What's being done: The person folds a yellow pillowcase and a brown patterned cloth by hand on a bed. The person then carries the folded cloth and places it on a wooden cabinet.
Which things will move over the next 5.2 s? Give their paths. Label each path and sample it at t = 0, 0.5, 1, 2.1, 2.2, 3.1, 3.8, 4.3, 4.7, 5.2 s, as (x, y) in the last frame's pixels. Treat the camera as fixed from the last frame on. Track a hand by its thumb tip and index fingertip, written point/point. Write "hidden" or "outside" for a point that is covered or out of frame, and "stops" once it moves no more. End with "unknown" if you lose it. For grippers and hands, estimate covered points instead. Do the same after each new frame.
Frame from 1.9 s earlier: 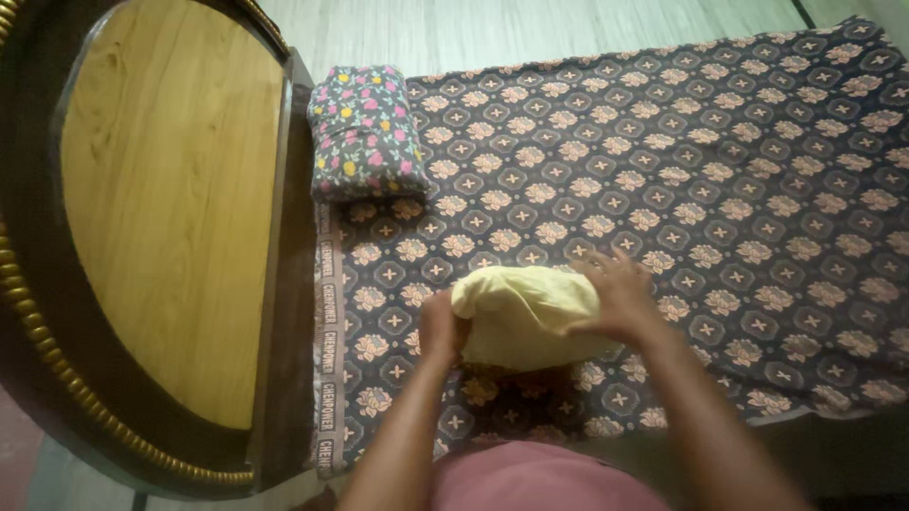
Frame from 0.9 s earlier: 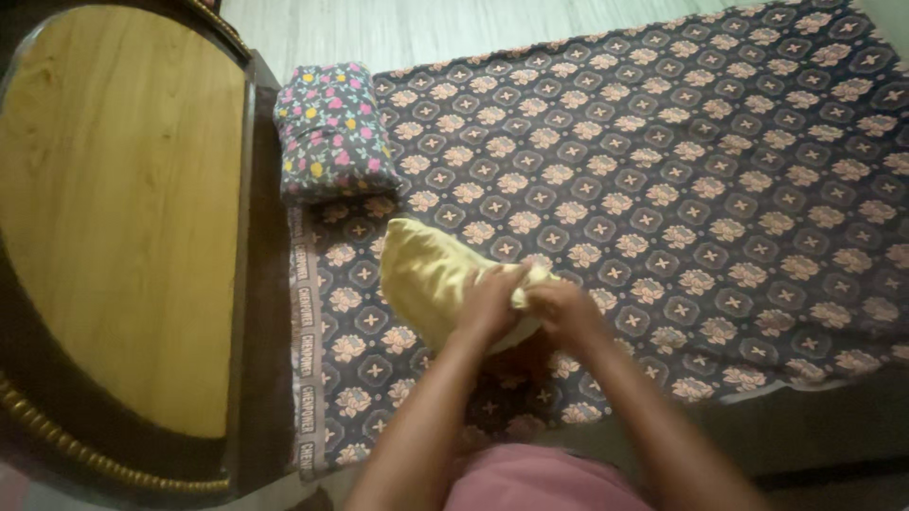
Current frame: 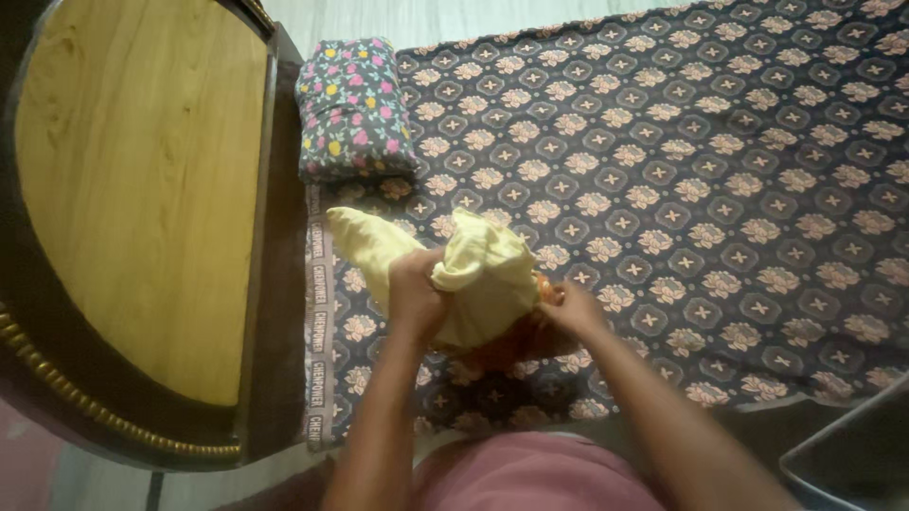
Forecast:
pale yellow pillow: (472, 288) (458, 293) (449, 300) (408, 309) (428, 307) (540, 305) (587, 307) (640, 298) (596, 307) (536, 321)
orange-brown floral pillowcase: (523, 338) (528, 351) (532, 351) (493, 370) (493, 370) (493, 370) (456, 342) (441, 347) (450, 359) (467, 382)
left hand: (466, 261)/(467, 250) (451, 269)/(450, 258) (430, 272)/(428, 258) (470, 304)/(477, 283) (502, 318)/(494, 296) (517, 283)/(511, 286) (425, 323)/(439, 330) (386, 334)/(390, 344) (430, 322)/(424, 316) (507, 321)/(507, 286)
right hand: (538, 307)/(555, 292) (554, 304)/(568, 295) (569, 309)/(576, 297) (492, 323)/(495, 252) (500, 313)/(496, 280) (507, 305)/(520, 270) (675, 249)/(660, 246) (752, 236)/(747, 233) (654, 244)/(659, 238) (505, 304)/(518, 279)

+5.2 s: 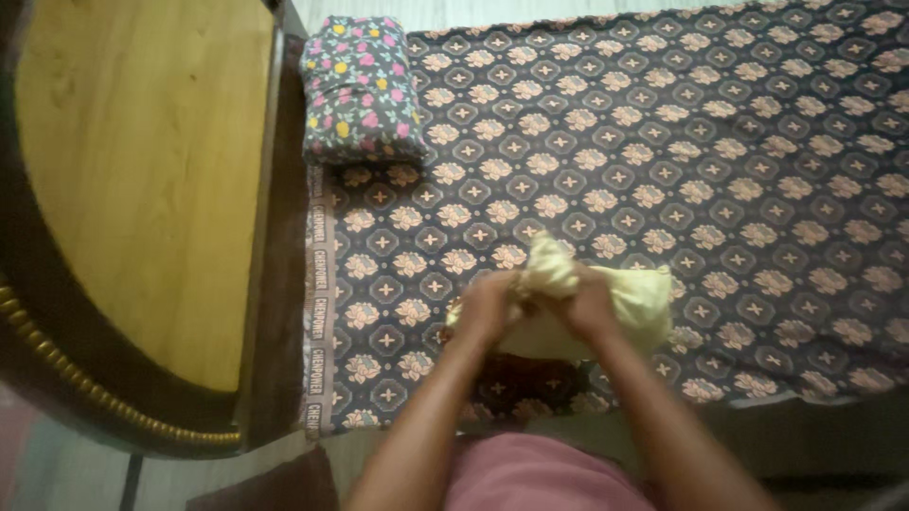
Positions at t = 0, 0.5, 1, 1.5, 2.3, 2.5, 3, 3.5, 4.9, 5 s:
pale yellow pillow: (557, 312) (522, 295) (479, 257) (486, 275) (469, 278) (476, 273) (480, 278) (476, 279) (473, 267) (472, 265)
orange-brown floral pillowcase: (523, 375) (523, 375) (523, 375) (523, 375) (540, 369) (537, 365) (478, 300) stops
left hand: (526, 311)/(528, 277) (448, 275)/(441, 262) (523, 275)/(524, 256) (489, 253)/(489, 239) (458, 236)/(450, 223) (475, 244)/(458, 234) (453, 241)/(447, 221) (406, 229)/(398, 228) (405, 265)/(381, 267) (402, 266)/(378, 268)
right hand: (528, 295)/(540, 271) (597, 325)/(602, 297) (529, 289)/(526, 270) (561, 298)/(585, 285) (584, 335)/(591, 320) (555, 325)/(574, 292) (575, 297)/(559, 295) (565, 254)/(577, 261) (552, 240)/(552, 247) (554, 238)/(552, 245)

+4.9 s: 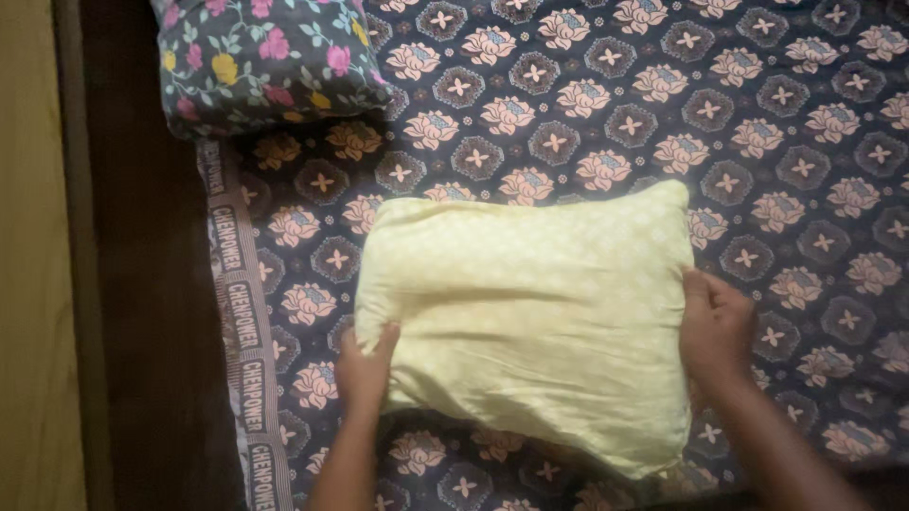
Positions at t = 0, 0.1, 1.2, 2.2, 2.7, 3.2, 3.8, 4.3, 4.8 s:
pale yellow pillow: (528, 324) (528, 320) (543, 317) (402, 334) (273, 321) (227, 315) (236, 313) (216, 326) (248, 321)
left hand: (399, 325)/(356, 324) (395, 327)/(351, 328) (434, 300)/(425, 282) (254, 431)/(265, 411) (154, 469)/(171, 449) (193, 472)/(230, 442) (201, 442)/(244, 423) (155, 412)/(71, 448) (213, 322)/(151, 306)
right hand: (690, 271)/(678, 273) (697, 268)/(679, 271) (669, 286)/(665, 307) (461, 227)/(488, 247) (270, 198)/(321, 203) (141, 217)/(200, 215) (128, 229)/(139, 199) (180, 284)/(165, 231) (231, 297)/(214, 241)

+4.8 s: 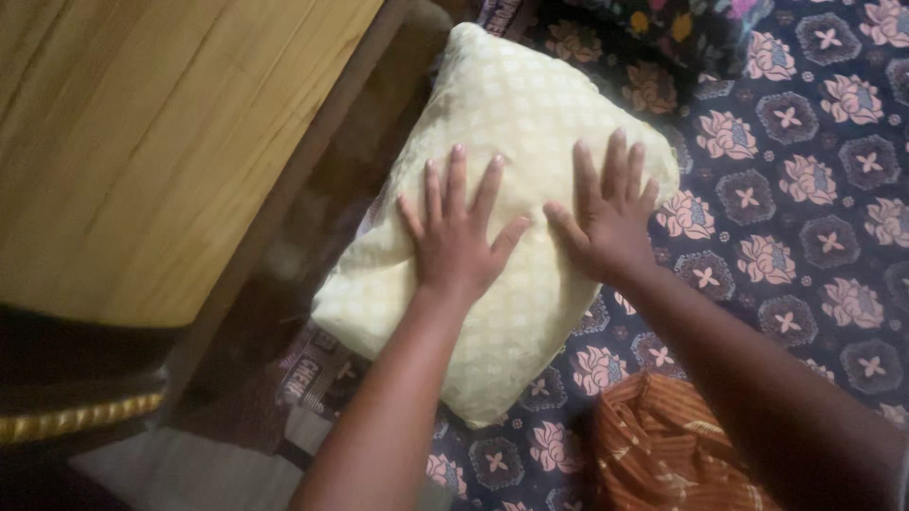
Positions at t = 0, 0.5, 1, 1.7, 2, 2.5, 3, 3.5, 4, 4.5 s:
orange-brown floral pillowcase: (670, 449) (670, 449) (670, 449) (687, 474) (741, 494) outside outside outside outside outside
left hand: (525, 221)/(498, 159) (551, 253)/(519, 195) (693, 417)/(696, 374) (778, 463)/(755, 443) outside outside outside outside outside outside
right hand: (547, 209)/(582, 146) (607, 262)/(644, 198) (743, 418)/(803, 378) outside/(870, 474) outside outside outside outside outside outside

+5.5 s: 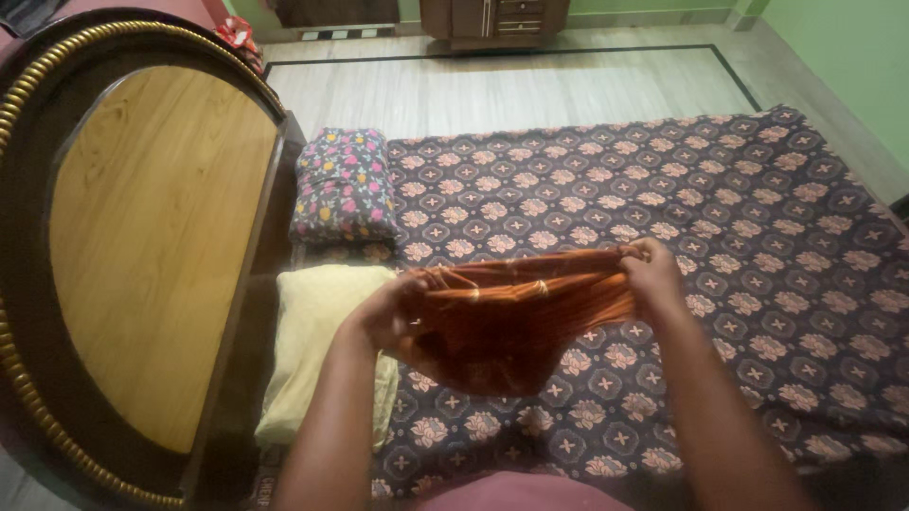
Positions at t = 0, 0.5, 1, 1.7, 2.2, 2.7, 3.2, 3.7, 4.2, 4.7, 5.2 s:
orange-brown floral pillowcase: (504, 321) (509, 339) (500, 330) (504, 339) (503, 330) (510, 337) (510, 361) (506, 359) (501, 351) (505, 370) (513, 364)
left hand: (429, 282)/(437, 280) (412, 285)/(411, 284) (383, 276)/(423, 270) (406, 291)/(401, 286) (401, 293)/(433, 303) (402, 284)/(448, 289) (410, 287)/(405, 280) (395, 276)/(390, 271) (392, 265)/(370, 248) (547, 283)/(527, 247) (561, 240)/(534, 247)
right hand: (621, 259)/(621, 253) (617, 260)/(624, 257) (611, 251)/(603, 254) (609, 262)/(612, 256) (599, 251)/(596, 253) (606, 245)/(584, 259) (617, 276)/(621, 277) (633, 265)/(624, 256) (610, 246)/(600, 254) (541, 266)/(527, 246) (545, 252)/(542, 249)

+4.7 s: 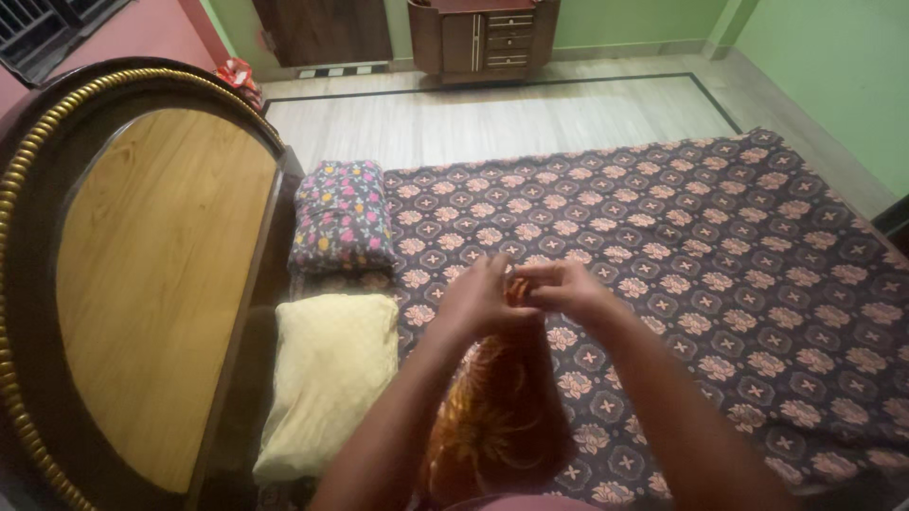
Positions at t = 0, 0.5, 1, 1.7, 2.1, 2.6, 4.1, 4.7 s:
orange-brown floral pillowcase: (497, 405) (506, 398) (492, 382) (516, 325) (487, 321) (507, 327) (495, 285) (511, 416)
left hand: (531, 316)/(510, 283) (542, 274)/(518, 283) (519, 241)/(506, 239) (395, 234)/(386, 241) (375, 240)/(367, 241) (360, 255)/(358, 259) (340, 277)/(338, 279) (388, 503)/(385, 499)
right hand: (524, 300)/(510, 282) (529, 286)/(526, 284) (518, 343)/(508, 317) (609, 309)/(594, 300) (649, 282)/(647, 285) (661, 276)/(655, 275) (666, 268)/(658, 259) (690, 496)/(672, 477)

